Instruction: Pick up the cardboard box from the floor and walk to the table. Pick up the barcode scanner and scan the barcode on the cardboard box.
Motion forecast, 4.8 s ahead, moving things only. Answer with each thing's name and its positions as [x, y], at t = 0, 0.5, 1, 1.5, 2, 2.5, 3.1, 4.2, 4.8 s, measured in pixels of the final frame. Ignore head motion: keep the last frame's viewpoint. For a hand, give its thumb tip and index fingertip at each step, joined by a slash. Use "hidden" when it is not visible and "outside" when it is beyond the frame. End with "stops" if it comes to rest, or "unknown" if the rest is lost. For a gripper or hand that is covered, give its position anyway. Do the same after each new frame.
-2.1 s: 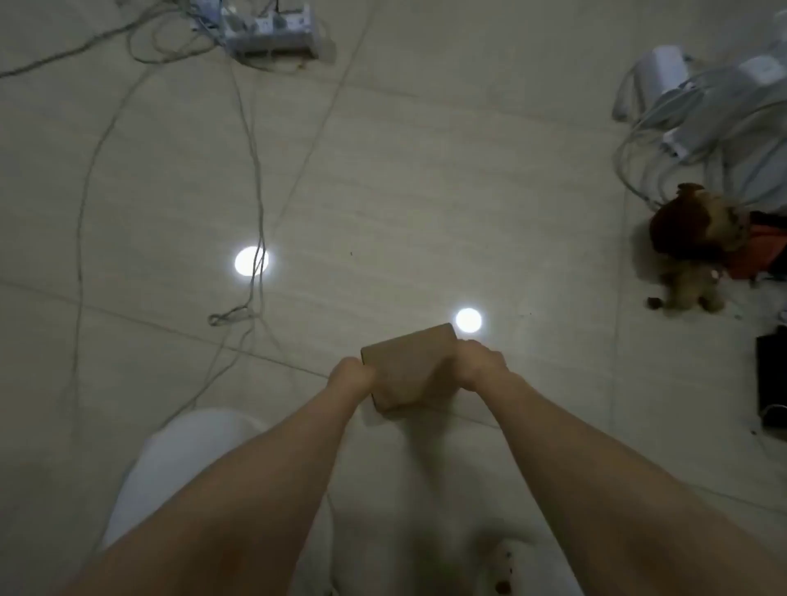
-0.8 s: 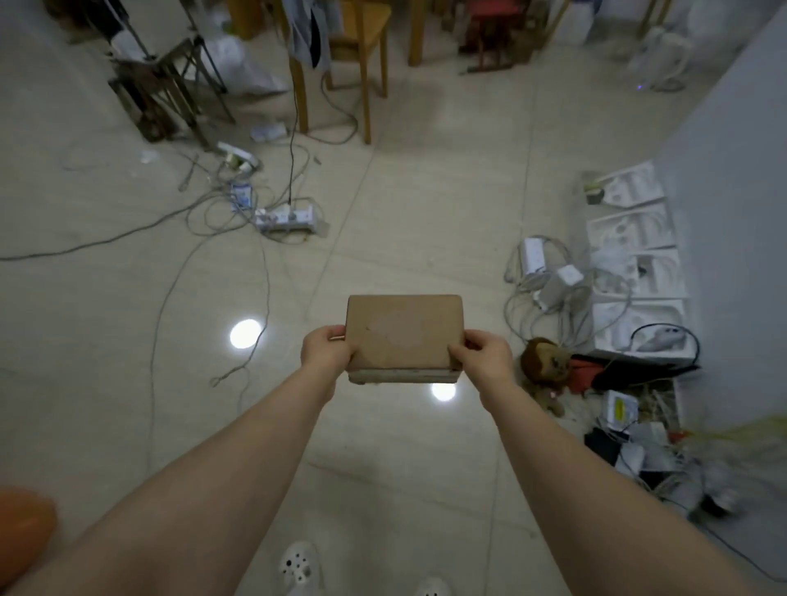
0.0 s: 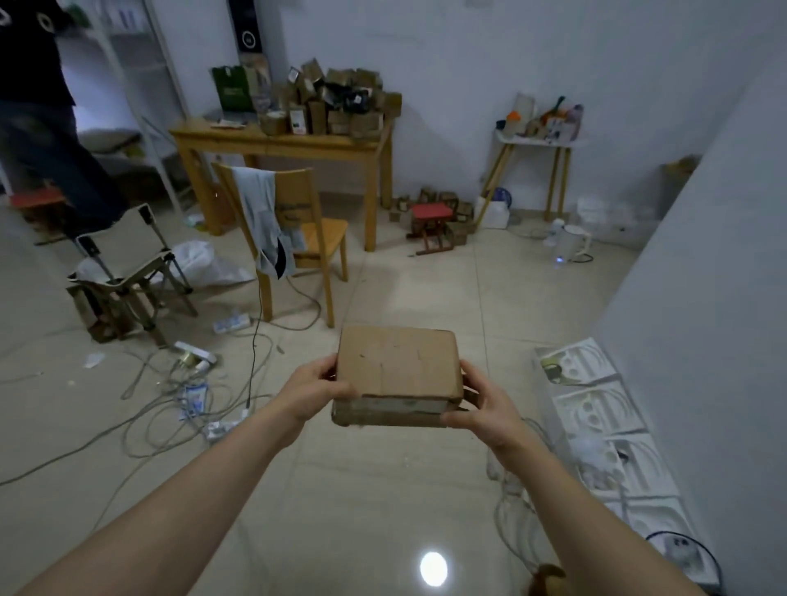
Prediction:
flat cardboard box with white 15H label: [397, 374] [419, 226] [394, 158] [381, 126] [361, 112] [330, 112] [311, 107] [220, 96] [243, 113]
gray corded barcode scanner: hidden hidden hidden hidden hidden hidden hidden [256, 107] [262, 122]
left hand: [358, 393]/[360, 354] [401, 225]/[389, 211] [379, 157]/[368, 151] [365, 122]/[359, 122] [347, 110]/[343, 106] [320, 119]/[310, 110] [304, 104]/[298, 104] [227, 99]/[216, 103] [244, 107]/[239, 123]
right hand: [436, 422]/[446, 357] [448, 237]/[455, 214] [415, 163]/[420, 147] [395, 126]/[401, 118] [377, 99]/[374, 112] [344, 110]/[345, 112] [324, 111]/[323, 111] [257, 109]/[258, 113] [264, 127]/[267, 125]

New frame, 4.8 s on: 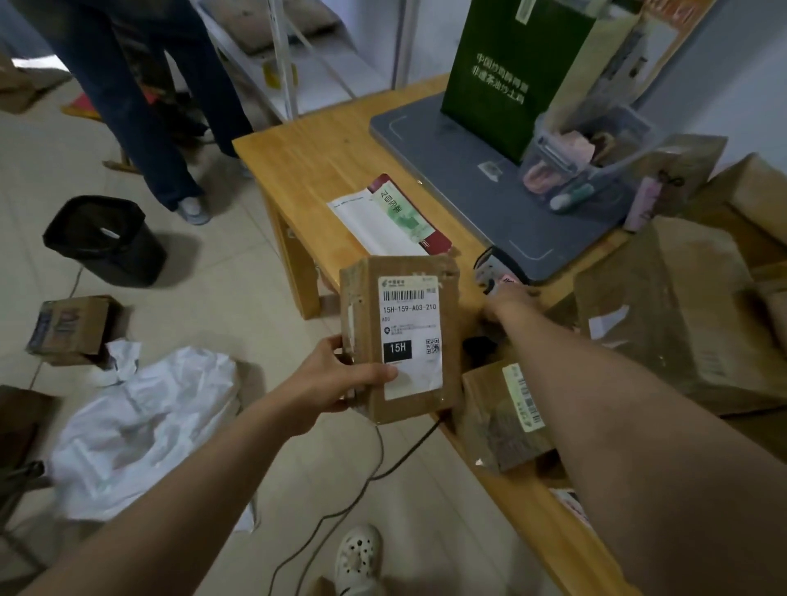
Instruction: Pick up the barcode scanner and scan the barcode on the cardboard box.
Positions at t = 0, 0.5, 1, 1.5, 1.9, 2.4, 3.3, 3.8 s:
flat cardboard box with white 15H label: [401, 337] [336, 261] [289, 279] [302, 330] [311, 338] [305, 342] [269, 351] [178, 388]
gray corded barcode scanner: [497, 280] [473, 241] [462, 313] [532, 518] [582, 559] [585, 569] [521, 531] [403, 488]
left hand: [400, 372]/[370, 336] [340, 311]/[311, 285] [296, 326]/[269, 294] [322, 386]/[272, 329] [330, 397]/[268, 334] [319, 398]/[263, 339] [291, 423]/[229, 348] [178, 403]/[170, 420]
right hand: [487, 312]/[507, 290] [438, 263]/[458, 255] [430, 313]/[424, 287] [460, 543]/[473, 517] [503, 572]/[534, 582] [504, 587]/[536, 586] [445, 552]/[476, 557] [356, 495]/[357, 485]

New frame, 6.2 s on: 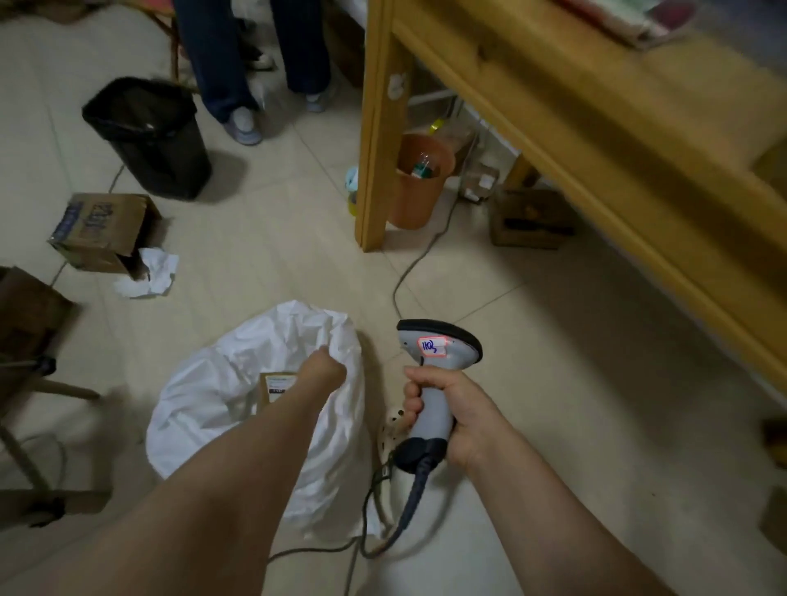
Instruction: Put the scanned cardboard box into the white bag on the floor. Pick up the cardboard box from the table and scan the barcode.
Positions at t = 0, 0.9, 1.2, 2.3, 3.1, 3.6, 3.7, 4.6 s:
gray corded barcode scanner: [433, 387] hidden outside outside outside outside outside outside
taped cardboard box with green-white label: outside outside outside [755, 114] [745, 178] [784, 150] outside [560, 74]
left hand: [335, 368]/[330, 358] outside outside outside [778, 215]/[691, 7] outside/[709, 54] outside outside

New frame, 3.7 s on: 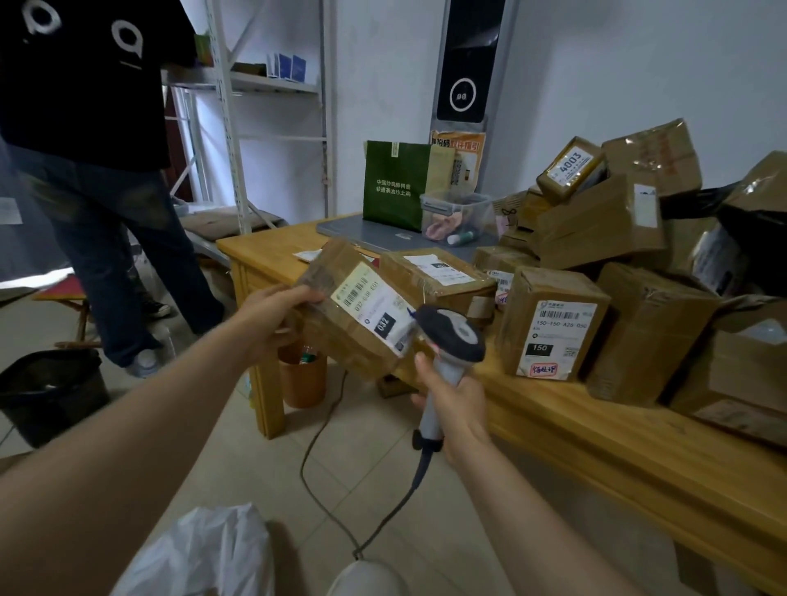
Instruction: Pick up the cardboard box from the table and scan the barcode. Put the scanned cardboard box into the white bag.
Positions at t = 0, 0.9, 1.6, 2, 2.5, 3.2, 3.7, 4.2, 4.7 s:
gray corded barcode scanner: [445, 369] [359, 388] [295, 450] [247, 520] [258, 536] [294, 509] [410, 454] [605, 424] [621, 429]
taped cardboard box with green-white label: [357, 308] [272, 326] [194, 423] [126, 571] [191, 589] [158, 582] stops
left hand: [332, 297]/[312, 292] [262, 295]/[241, 281] [185, 402]/[143, 408] [138, 544]/[88, 544] outside/[184, 566] [239, 568]/[227, 540] [385, 424]/[380, 386] [538, 337]/[494, 272] [540, 353]/[521, 310]
right hand: [416, 352]/[425, 355] [328, 408]/[335, 393] [256, 466]/[271, 462] [216, 536]/[226, 532] [234, 550]/[241, 544] [270, 521]/[278, 514] [383, 446]/[387, 458] [559, 412]/[571, 413] [575, 416]/[584, 413]

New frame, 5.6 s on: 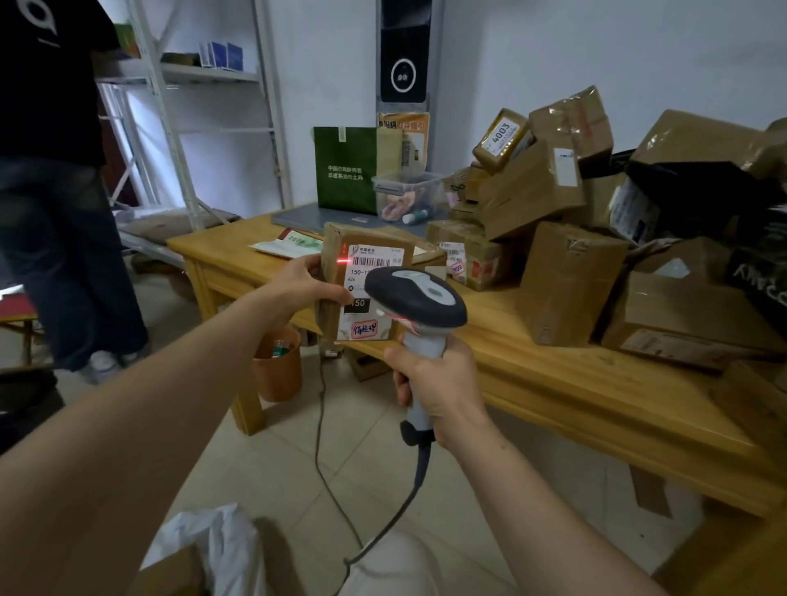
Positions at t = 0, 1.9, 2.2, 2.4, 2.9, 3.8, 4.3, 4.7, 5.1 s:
gray corded barcode scanner: [421, 342] [253, 505] [270, 485] [298, 469] [432, 365] [473, 332] [475, 308] [475, 307] [479, 339]
small cardboard box with red sticker: [365, 285] outside outside stops
tape-wrapped cardboard box with torn label: [424, 254] [424, 254] [424, 254] [424, 254] [424, 254] [401, 277] [418, 286] [424, 293] [406, 307]
left hand: [351, 303]/[340, 266] outside [206, 559]/[196, 558] [254, 480]/[239, 454] [375, 321]/[357, 286] [396, 266]/[388, 245] [399, 256]/[390, 263] [406, 257]/[386, 250] [389, 301]/[377, 321]
right hand: [384, 350]/[394, 347] [229, 519]/[236, 515] [247, 495]/[254, 492] [273, 476]/[281, 475] [402, 368]/[407, 368] [446, 329]/[451, 324] [449, 294]/[464, 297] [450, 291]/[463, 294] [448, 339]/[462, 337]

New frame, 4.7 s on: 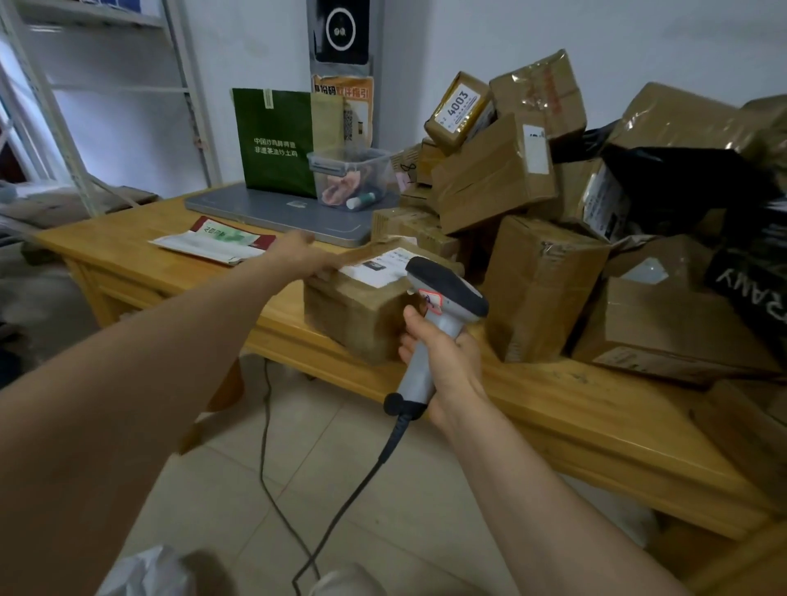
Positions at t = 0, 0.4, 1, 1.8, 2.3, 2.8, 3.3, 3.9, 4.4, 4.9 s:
gray corded barcode scanner: [433, 329] [440, 371] [259, 454] [204, 474] [177, 498] [177, 550] outside outside outside [186, 548]
tape-wrapped cardboard box with torn label: [373, 296] [350, 322] [193, 384] [155, 417] [118, 452] outside outside outside outside outside
white woven bag: [148, 575] [148, 575] [148, 575] [148, 575] [148, 575] [148, 575] [148, 575] [148, 575] outside outside
left hand: [346, 261]/[321, 249] [320, 331]/[312, 346] [142, 465]/[130, 429] [106, 492]/[85, 469] [71, 523]/[44, 508] outside outside outside outside outside
right hand: [402, 310]/[418, 311] [400, 374]/[418, 367] [204, 464]/[213, 466] [153, 490]/[161, 497] [121, 515]/[143, 514] [138, 564]/[141, 569] outside outside outside [164, 575]/[167, 562]

